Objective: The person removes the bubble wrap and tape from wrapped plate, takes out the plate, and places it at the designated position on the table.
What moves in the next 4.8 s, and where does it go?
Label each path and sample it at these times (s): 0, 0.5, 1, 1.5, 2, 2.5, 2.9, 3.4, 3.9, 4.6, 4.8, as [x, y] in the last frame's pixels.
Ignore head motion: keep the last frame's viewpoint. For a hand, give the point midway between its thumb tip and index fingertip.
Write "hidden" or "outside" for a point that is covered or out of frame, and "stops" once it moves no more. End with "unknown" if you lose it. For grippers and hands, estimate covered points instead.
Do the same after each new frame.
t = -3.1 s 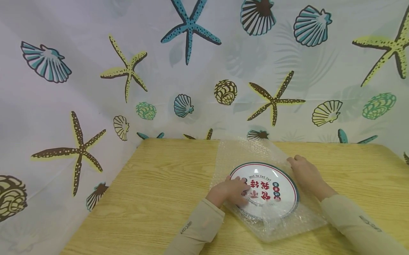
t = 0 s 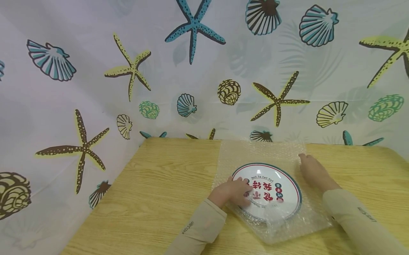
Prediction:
right hand: [297, 159] [294, 165] [295, 167] [294, 166] [293, 165] [294, 165] [292, 166] [289, 165] [287, 164] [283, 167] [283, 169]

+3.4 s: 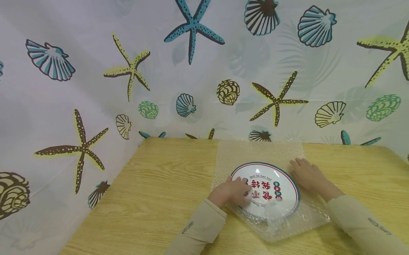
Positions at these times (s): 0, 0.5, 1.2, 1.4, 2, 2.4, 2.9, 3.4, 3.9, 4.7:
right hand: [288, 165] [286, 164] [282, 166] [281, 168] [276, 173] [273, 176] [273, 177] [271, 181] [269, 184] [269, 187]

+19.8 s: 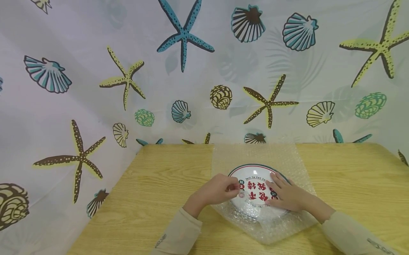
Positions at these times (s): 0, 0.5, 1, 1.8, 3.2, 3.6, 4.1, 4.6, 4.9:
left hand: [237, 190] [236, 190] [235, 190] [234, 198] [225, 229] [225, 239] [224, 243] [229, 240] [229, 240]

